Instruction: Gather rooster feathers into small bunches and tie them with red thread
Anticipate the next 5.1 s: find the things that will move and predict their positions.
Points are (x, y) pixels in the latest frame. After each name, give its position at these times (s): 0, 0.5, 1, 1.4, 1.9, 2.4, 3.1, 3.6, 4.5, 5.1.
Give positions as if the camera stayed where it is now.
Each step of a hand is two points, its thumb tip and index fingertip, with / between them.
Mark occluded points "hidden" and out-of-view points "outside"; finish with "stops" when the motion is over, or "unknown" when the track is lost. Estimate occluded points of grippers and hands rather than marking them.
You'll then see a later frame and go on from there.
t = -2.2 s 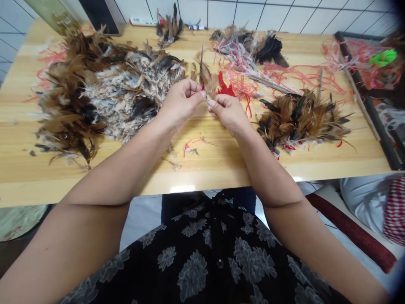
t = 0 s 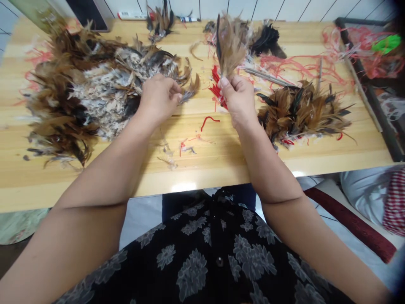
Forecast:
small bunch of brown rooster feathers: (230, 51) (214, 64) (206, 73) (201, 80) (202, 76) (199, 80) (198, 77) (187, 78) (187, 73) (185, 68)
single brown feather: (192, 89) (197, 88) (191, 73) hidden hidden hidden hidden hidden hidden hidden
left hand: (190, 99)/(179, 93) (195, 94)/(180, 93) (205, 87)/(187, 94) (205, 96)/(192, 99) (205, 93)/(187, 98) (209, 95)/(193, 98) (205, 98)/(188, 95) (203, 91)/(189, 96) (204, 90)/(186, 95) (204, 84)/(185, 91)
right hand: (212, 72)/(219, 88) (200, 81)/(205, 97) (195, 92)/(204, 103) (198, 98)/(206, 107) (195, 93)/(204, 105) (195, 97)/(201, 110) (182, 101)/(196, 111) (176, 93)/(192, 111) (175, 95)/(198, 104) (177, 91)/(198, 106)

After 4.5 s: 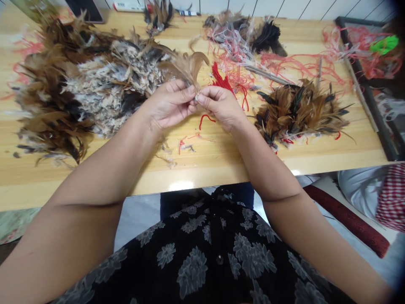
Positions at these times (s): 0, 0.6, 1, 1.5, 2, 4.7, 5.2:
small bunch of brown rooster feathers: (187, 69) (184, 63) (182, 67) (182, 67) (191, 71) (202, 70) (204, 70)
short piece of red thread: (204, 116) (204, 116) (204, 116) (204, 116) (204, 116) hidden (202, 94)
left hand: (204, 87)/(185, 92) (204, 81)/(185, 88) (204, 85)/(188, 89) (202, 84)/(187, 91) (205, 99)/(195, 98) unknown
right hand: (174, 91)/(197, 101) (177, 87)/(197, 103) (180, 85)/(198, 98) (184, 84)/(196, 95) (183, 97)/(202, 106) (202, 92)/(210, 100) (196, 96)/(207, 102)

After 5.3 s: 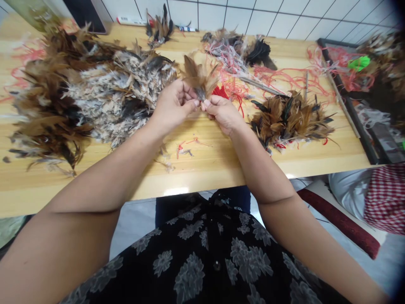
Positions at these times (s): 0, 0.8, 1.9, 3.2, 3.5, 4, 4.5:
small bunch of brown rooster feathers: (201, 80) (193, 85) (202, 70) (182, 91) (198, 77) (188, 80) (188, 79)
short piece of red thread: (201, 103) (206, 106) hidden (192, 103) (162, 70) (201, 114) (201, 114)
left hand: (210, 98)/(189, 97) (202, 110)/(200, 115) unknown
right hand: (193, 101)/(205, 108) (215, 103)/(207, 108) (194, 97)/(205, 103) (194, 105)/(198, 115) (204, 97)/(207, 106) (208, 98)/(199, 102) (207, 103)/(199, 103)

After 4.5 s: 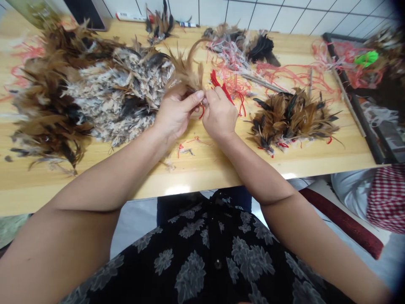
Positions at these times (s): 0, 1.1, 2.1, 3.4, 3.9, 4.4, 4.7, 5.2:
small bunch of brown rooster feathers: (189, 77) (182, 76) (184, 77) (186, 79) (187, 78) (195, 81) stops
left hand: (209, 90)/(194, 94) (196, 85)/(184, 89) (198, 88)/(186, 91) (201, 90)/(187, 94) (204, 95)/(191, 98) (206, 101)/(192, 104) (208, 100)/(197, 101) (211, 100)/(197, 100)
right hand: (209, 101)/(200, 101) (184, 96)/(193, 102) (181, 94)/(197, 104) (182, 105)/(197, 104) (182, 101)/(198, 107) (182, 106)/(198, 112) (185, 105)/(200, 112) (196, 99)/(201, 109)

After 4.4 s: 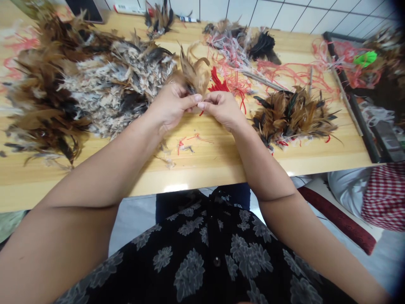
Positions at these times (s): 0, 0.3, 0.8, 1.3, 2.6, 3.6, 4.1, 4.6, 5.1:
small bunch of brown rooster feathers: (196, 77) (197, 78) (196, 75) (193, 80) (184, 82) (185, 82) (207, 60) (204, 68) (203, 63)
short piece of red thread: (202, 112) (202, 112) (202, 112) hidden hidden hidden (202, 105) (202, 96) (200, 95)
left hand: (206, 98)/(192, 101) (209, 97)/(197, 98) (212, 96)/(198, 96) (214, 98)/(196, 97) (208, 103)/(198, 98) (212, 106)/(199, 99) (203, 112)/(197, 108) (203, 102)/(197, 102) (205, 95)/(198, 95)
right hand: (183, 103)/(198, 109) (185, 102)/(200, 109) (196, 96)/(202, 107) (196, 104)/(198, 114) (192, 100)/(199, 111) (191, 106)/(198, 113) (208, 88)/(215, 96) (209, 95)/(213, 100) (202, 93)/(204, 101)

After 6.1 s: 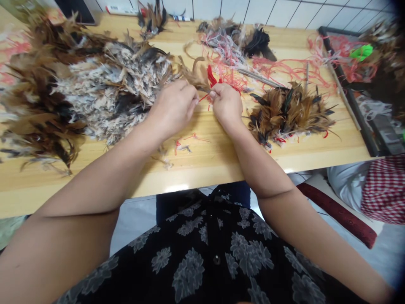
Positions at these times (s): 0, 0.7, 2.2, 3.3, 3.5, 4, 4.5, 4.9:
small bunch of brown rooster feathers: (197, 78) (180, 75) (193, 71) (194, 70) (194, 70) (193, 73) stops
short piece of red thread: (204, 97) (197, 94) (195, 92) (194, 97) (196, 99) (194, 93) (196, 93) (197, 97)
left hand: (206, 103)/(195, 106) (199, 96)/(188, 99) (187, 93)/(190, 90) (193, 105)/(197, 96) (192, 105)/(196, 97) (197, 96)/(193, 93) (196, 91)/(195, 93) (194, 94)/(195, 93)
right hand: (208, 93)/(210, 101) (184, 94)/(199, 102) (190, 100)/(200, 103) (188, 104)/(199, 103) (192, 106)/(199, 104) (190, 101)/(198, 104) stops

